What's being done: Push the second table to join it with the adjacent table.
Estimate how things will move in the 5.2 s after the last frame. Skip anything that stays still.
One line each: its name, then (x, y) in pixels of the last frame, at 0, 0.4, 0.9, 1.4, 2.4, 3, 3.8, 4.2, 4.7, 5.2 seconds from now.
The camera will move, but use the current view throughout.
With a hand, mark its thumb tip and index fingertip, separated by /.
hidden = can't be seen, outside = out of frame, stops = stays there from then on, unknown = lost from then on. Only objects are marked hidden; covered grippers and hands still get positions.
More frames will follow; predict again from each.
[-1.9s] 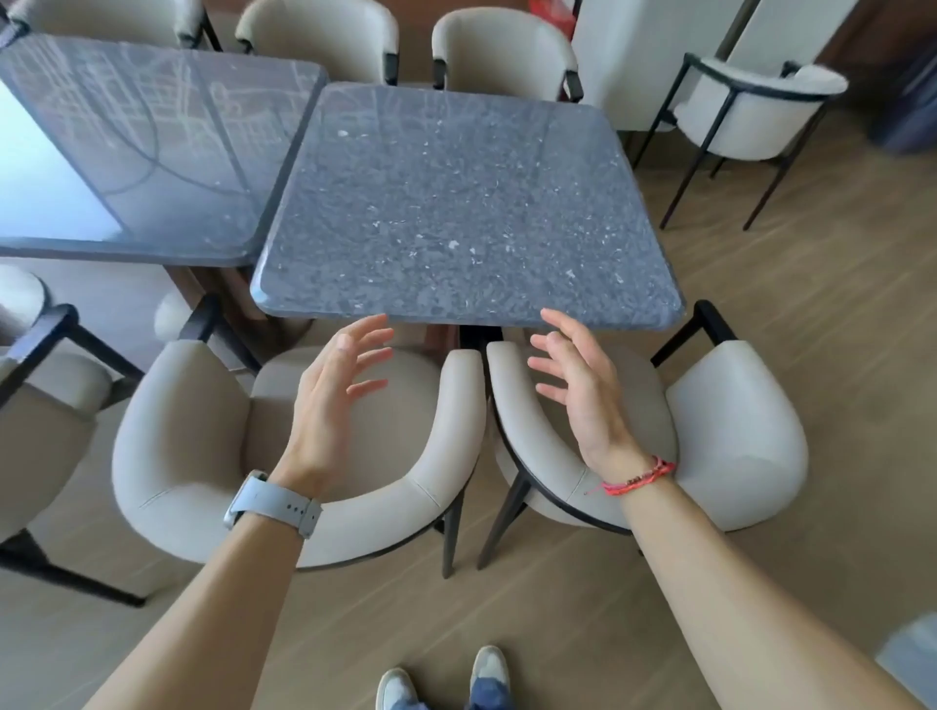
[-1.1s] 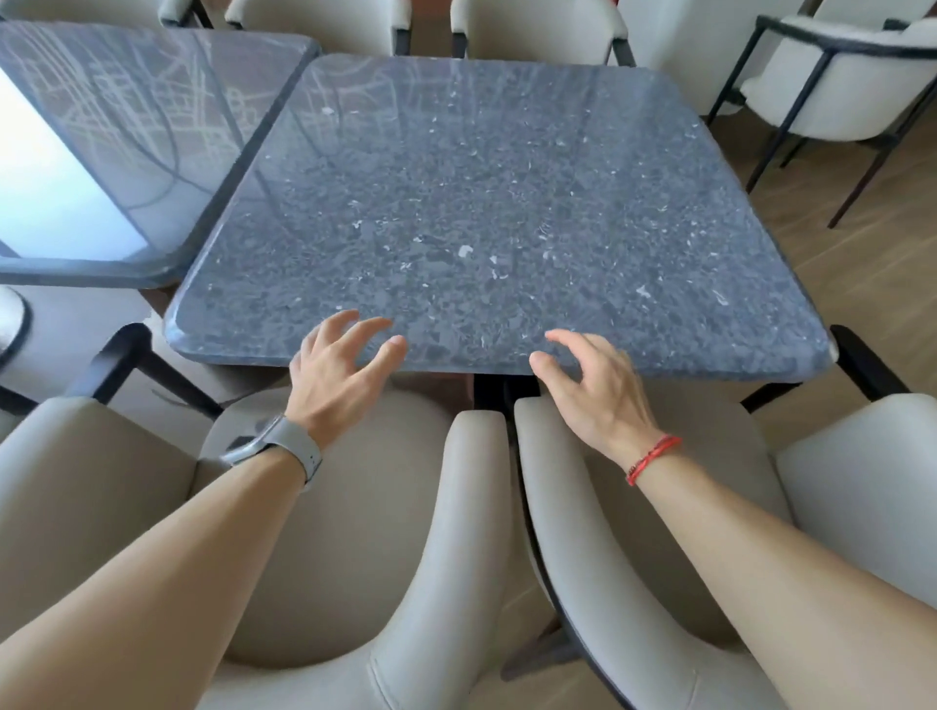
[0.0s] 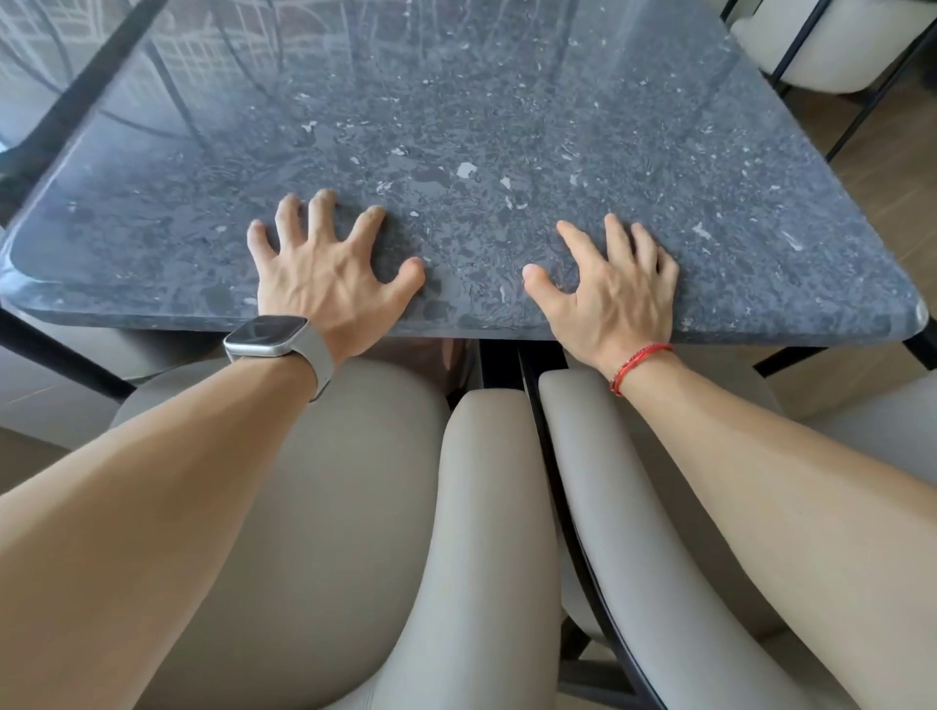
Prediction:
square grey stone-top table: (447, 110) (466, 121) (480, 134) (480, 131) (490, 109) (489, 130) (490, 118) (487, 103) (487, 97) (484, 92)
left hand: (415, 260)/(373, 226) (418, 257)/(380, 224) (418, 253)/(384, 222) (417, 249)/(386, 233) (398, 257)/(364, 223) (384, 240)/(350, 215) (384, 211)/(353, 192) (385, 197)/(353, 174) (387, 186)/(357, 167) (390, 175)/(359, 160)
right hand: (531, 268)/(565, 227) (541, 266)/(565, 230) (542, 261)/(563, 226) (541, 256)/(559, 223) (519, 257)/(538, 228) (482, 257)/(500, 225) (480, 227)/(496, 205) (477, 213)/(494, 192) (477, 200)/(494, 184) (475, 191)/(493, 173)

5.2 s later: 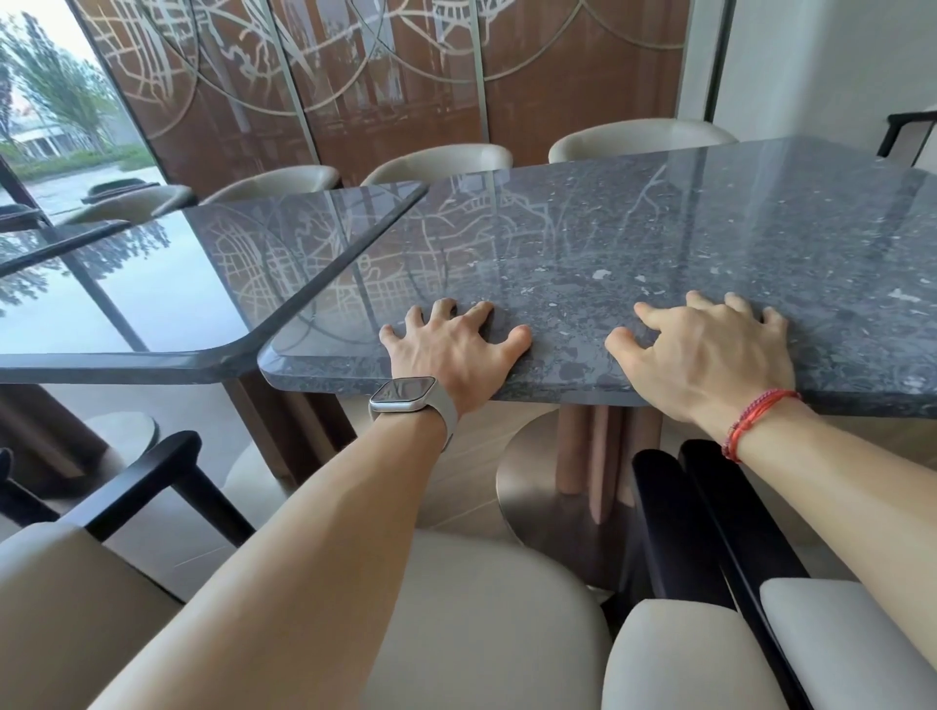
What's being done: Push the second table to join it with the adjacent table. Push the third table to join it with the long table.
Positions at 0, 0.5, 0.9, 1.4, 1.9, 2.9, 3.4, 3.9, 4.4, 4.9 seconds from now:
square grey stone-top table: (618, 242) (613, 243) (607, 239) (593, 214) (580, 195) (643, 177) (697, 76) stops
left hand: (523, 324)/(494, 318) (522, 319)/(492, 321) (521, 315)/(492, 311) (524, 318)/(490, 301) (524, 316)/(485, 291) (514, 305)/(491, 295) unknown
right hand: (618, 330)/(636, 314) (615, 324)/(631, 307) (612, 319)/(631, 302) (617, 324)/(640, 304) (617, 329)/(646, 307) (622, 312)/(641, 291) unknown

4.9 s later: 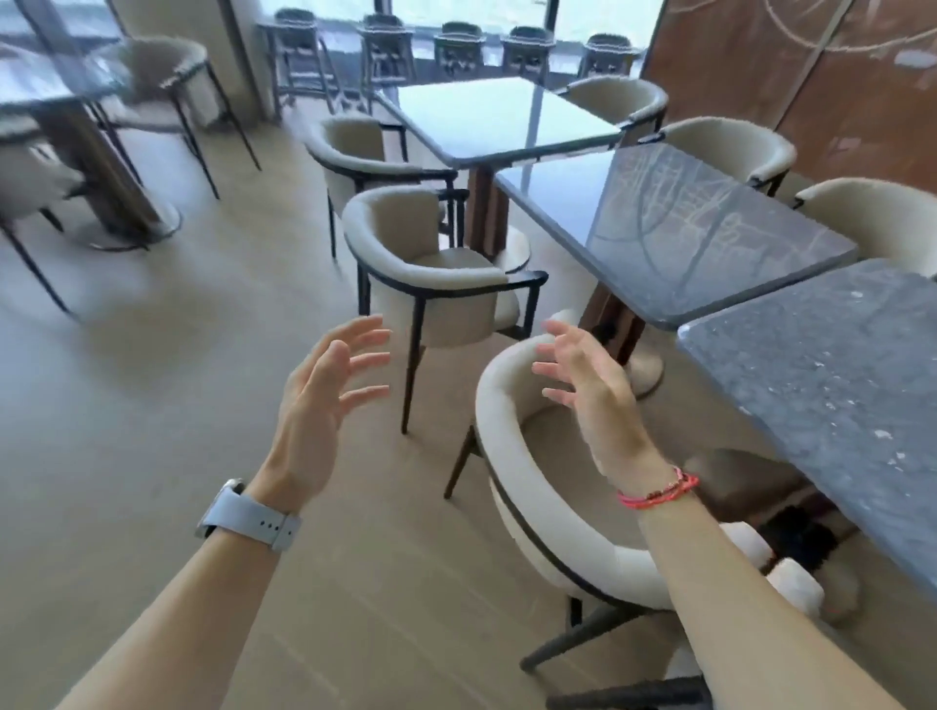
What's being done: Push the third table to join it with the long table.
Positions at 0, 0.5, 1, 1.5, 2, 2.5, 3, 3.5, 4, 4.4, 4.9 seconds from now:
left hand: (351, 336)/(383, 319) (39, 360)/(116, 339) outside/(31, 300) (53, 182)/(93, 184) (59, 124)/(91, 131) (48, 62)/(78, 72) (101, 21)/(123, 35) (133, 9)/(152, 19) outside/(198, 6) outside outside
right hand: (559, 337)/(534, 322) (299, 323)/(289, 310) (193, 289)/(191, 285) (209, 188)/(206, 195) (180, 133)/(177, 139) (148, 75)/(154, 86) (177, 41)/(176, 46) (195, 25)/(197, 33) (228, 12)/(230, 18) outside/(268, 2) outside

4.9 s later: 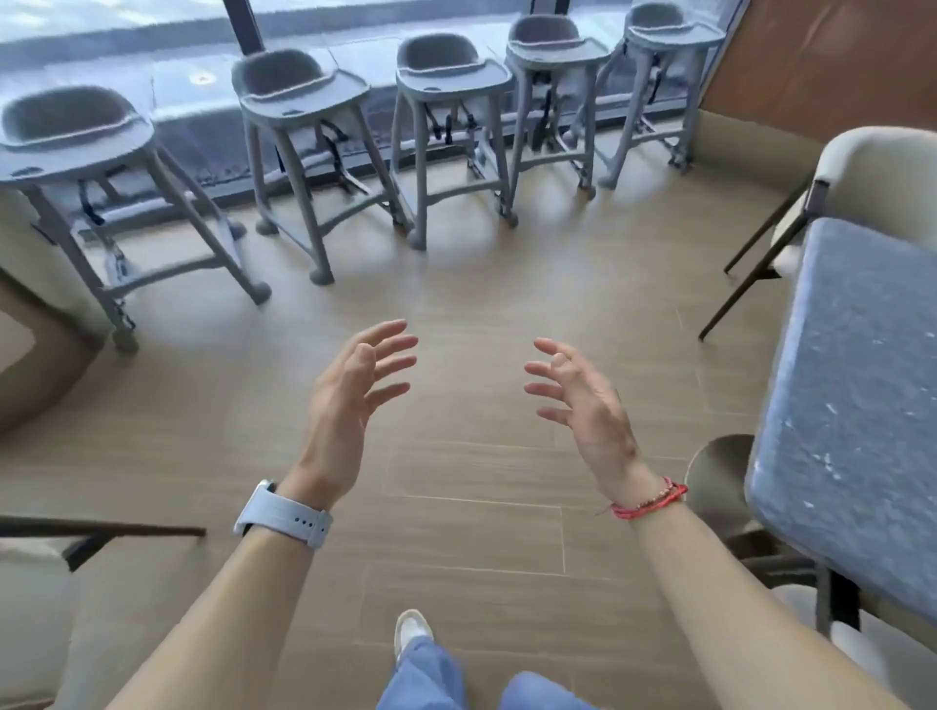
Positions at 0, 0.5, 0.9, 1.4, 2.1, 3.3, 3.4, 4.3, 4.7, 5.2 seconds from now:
square grey stone-top table: (871, 403) (871, 403) (871, 403) (871, 403) (871, 403) (871, 403) (871, 403) outside stops
left hand: (378, 334)/(404, 322) (489, 157)/(507, 175) (612, 86)/(623, 113) (700, 73)/(715, 116) (818, 100)/(832, 161) (824, 262)/(824, 275) (827, 275)/(826, 296) (817, 353)/(856, 362) stops
right hand: (554, 357)/(527, 341) (598, 214)/(589, 212) (689, 171)/(683, 172) (772, 149)/(780, 167) (829, 216)/(846, 231) (799, 306)/(811, 316) (805, 320)/(813, 334) (816, 373)/(847, 409) (821, 369)/(852, 408) (820, 377)/(847, 405)

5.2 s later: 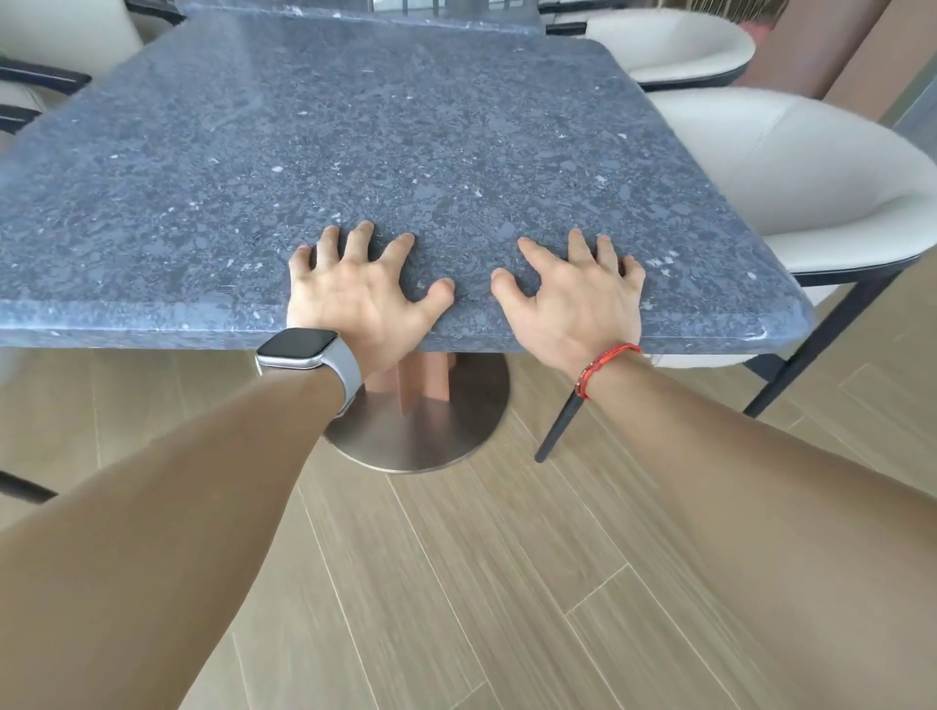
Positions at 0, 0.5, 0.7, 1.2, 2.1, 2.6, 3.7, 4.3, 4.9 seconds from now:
square grey stone-top table: (373, 146) (380, 149) (382, 145) (389, 136) (399, 127) (400, 133) (399, 153) (395, 127) (395, 127)
left hand: (448, 281)/(405, 237) (448, 281)/(402, 239) (451, 281)/(406, 237) (465, 267)/(417, 228) (493, 247)/(440, 216) (495, 246)/(441, 215) (493, 254)/(443, 213) (295, 98)/(320, 140) outside
right hand: (502, 273)/(523, 246) (502, 275)/(519, 251) (504, 274)/(520, 250) (514, 257)/(528, 234) (540, 235)/(546, 217) (541, 234)/(548, 218) (542, 244)/(558, 220) (414, 173)/(436, 154) outside/(63, 174)

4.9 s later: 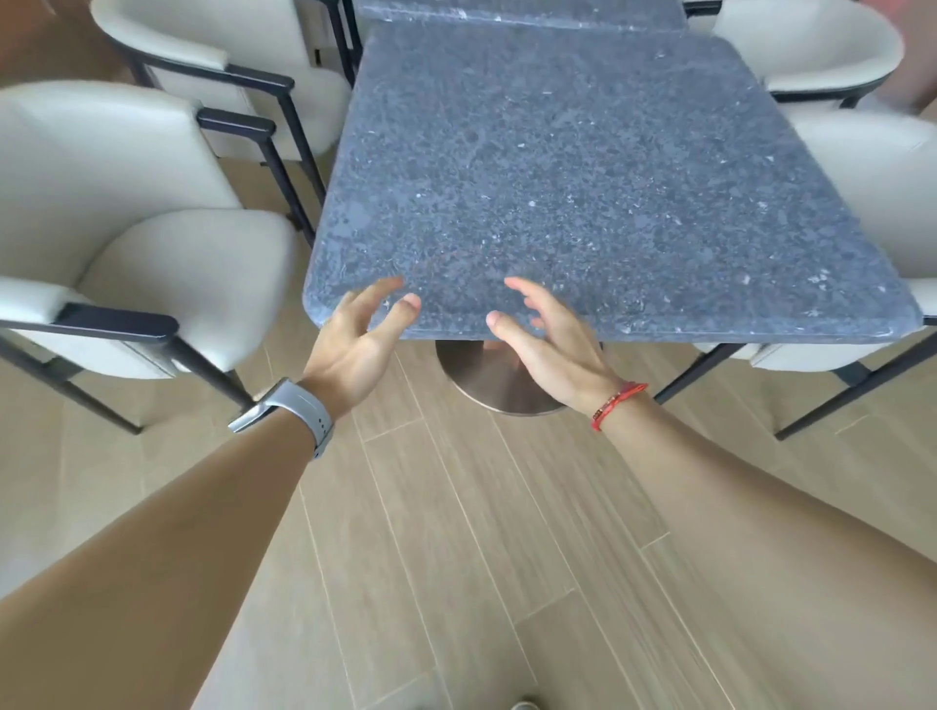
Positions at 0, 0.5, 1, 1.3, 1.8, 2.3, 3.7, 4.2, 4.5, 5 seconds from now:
square grey stone-top table: (564, 154) (560, 165) (553, 174) (553, 170) (553, 156) (550, 156) (549, 146) (548, 145) (548, 147) (554, 152)
left hand: (414, 292)/(412, 272) (439, 285)/(424, 270) (440, 287)/(402, 260) (441, 284)/(407, 256) (440, 284)/(410, 255) (438, 278)/(407, 249) (409, 245)/(387, 219) (403, 240)/(382, 215) stops
right hand: (489, 314)/(503, 278) (499, 285)/(510, 261) (498, 282)/(522, 251) (498, 282)/(522, 252) (494, 284)/(520, 255) (491, 279)/(516, 253) (459, 254)/(489, 235) stops

